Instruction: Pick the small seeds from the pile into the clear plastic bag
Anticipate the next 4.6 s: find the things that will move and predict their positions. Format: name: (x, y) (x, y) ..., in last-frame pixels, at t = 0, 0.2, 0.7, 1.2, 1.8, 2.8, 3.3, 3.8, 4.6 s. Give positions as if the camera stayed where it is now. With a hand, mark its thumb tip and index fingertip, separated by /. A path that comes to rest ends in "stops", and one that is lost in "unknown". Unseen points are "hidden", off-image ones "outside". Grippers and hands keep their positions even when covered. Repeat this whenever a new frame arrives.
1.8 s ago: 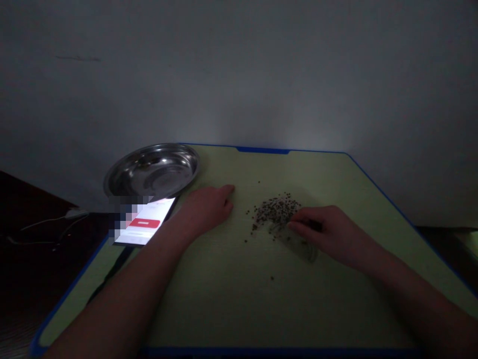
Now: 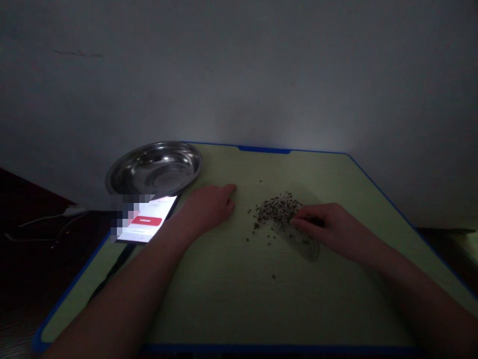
clear plastic protractor: (300, 239) (301, 241) (301, 241) (296, 238) (281, 247) (261, 318) (272, 297) (277, 234) (284, 233)
right hand: (293, 222)/(296, 233) (293, 224)/(296, 236) (294, 227)/(298, 238) (290, 223)/(292, 233) (275, 234)/(273, 238) (248, 304)/(250, 304) (264, 289)/(273, 294) (267, 219)/(274, 230) (276, 216)/(285, 228)

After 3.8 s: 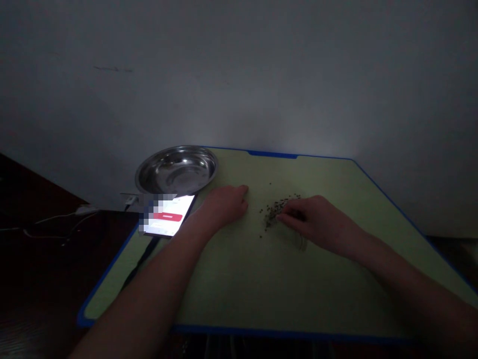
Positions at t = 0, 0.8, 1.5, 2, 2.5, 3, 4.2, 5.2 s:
clear plastic protractor: (289, 230) (295, 230) (293, 236) (296, 229) (292, 229) (284, 229) (267, 263) (287, 248)
right hand: (279, 217)/(285, 227) (287, 214)/(295, 226) (287, 224)/(293, 235) (288, 215)/(293, 226) (283, 216)/(284, 224) (276, 217)/(278, 226) (255, 251)/(255, 252) (277, 237)/(279, 242)

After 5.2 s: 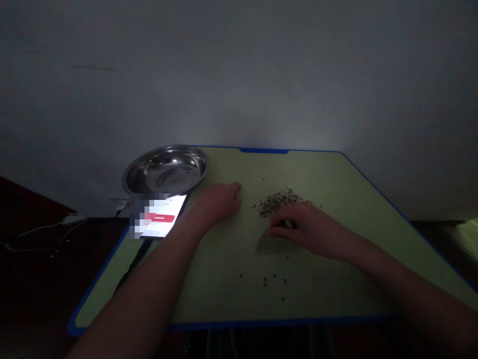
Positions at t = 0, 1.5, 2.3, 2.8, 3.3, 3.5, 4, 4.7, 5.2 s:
clear plastic protractor: (279, 241) (281, 288) (321, 251) (345, 227) (323, 241) (333, 241) (328, 248) (312, 254) (297, 290)
right hand: (269, 231)/(272, 236) (265, 276)/(264, 278) (321, 238)/(327, 256) (341, 215)/(333, 216) (319, 228)/(311, 233) (327, 228)/(318, 232) (326, 236)/(317, 239) (308, 240)/(299, 244) (293, 276)/(287, 281)

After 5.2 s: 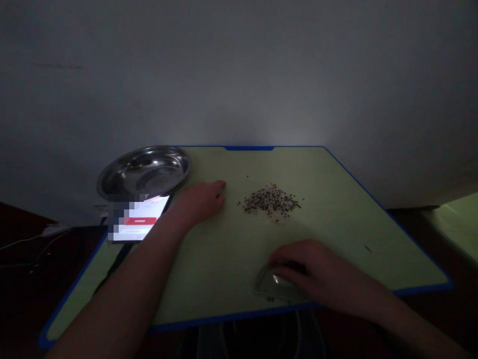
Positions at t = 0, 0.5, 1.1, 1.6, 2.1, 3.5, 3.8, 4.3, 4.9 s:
clear plastic protractor: (279, 282) (287, 285) (274, 225) (301, 180) (317, 185) (288, 238) (299, 230) (296, 223) (296, 232)
left hand: (219, 195)/(222, 185) (220, 196)/(223, 185) (223, 189)/(222, 188) (221, 191)/(220, 197) (226, 190)/(221, 202) (233, 190)/(223, 201) stops
right hand: (275, 270)/(270, 275) (281, 280)/(273, 282) (273, 220)/(274, 227) (297, 174)/(300, 178) (314, 179)/(314, 180) (288, 228)/(303, 234) (294, 221)/(306, 226) (289, 213)/(293, 220) (288, 226)/(296, 232)

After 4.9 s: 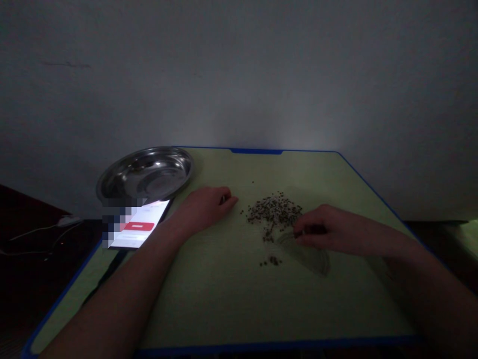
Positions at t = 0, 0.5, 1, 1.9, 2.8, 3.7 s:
clear plastic protractor: (305, 250) (305, 266) (302, 251) (289, 256) (304, 251) (299, 254)
right hand: (296, 243)/(304, 250) (298, 257)/(307, 263) (289, 243)/(296, 253) (276, 246)/(281, 258) (288, 242)/(296, 253) (287, 246)/(301, 252)

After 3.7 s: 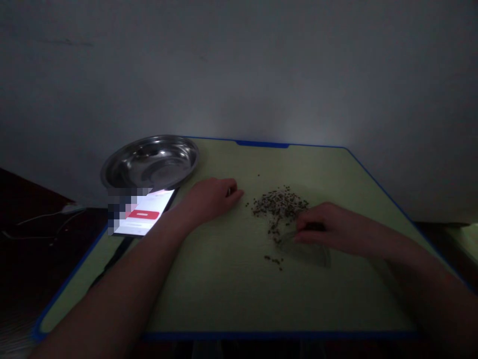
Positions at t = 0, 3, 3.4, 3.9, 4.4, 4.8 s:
clear plastic protractor: (305, 247) (299, 235) (317, 189) (319, 192) (325, 210) (321, 233)
left hand: (240, 193)/(232, 199) (101, 168)/(92, 172) (214, 160)/(211, 166) (235, 189)/(230, 196) (240, 185)/(232, 194) (243, 182)/(230, 198)
right hand: (293, 240)/(306, 246) (285, 224)/(301, 233) (319, 172)/(323, 190) (315, 178)/(324, 191) (315, 200)/(331, 209) (312, 216)/(331, 228)

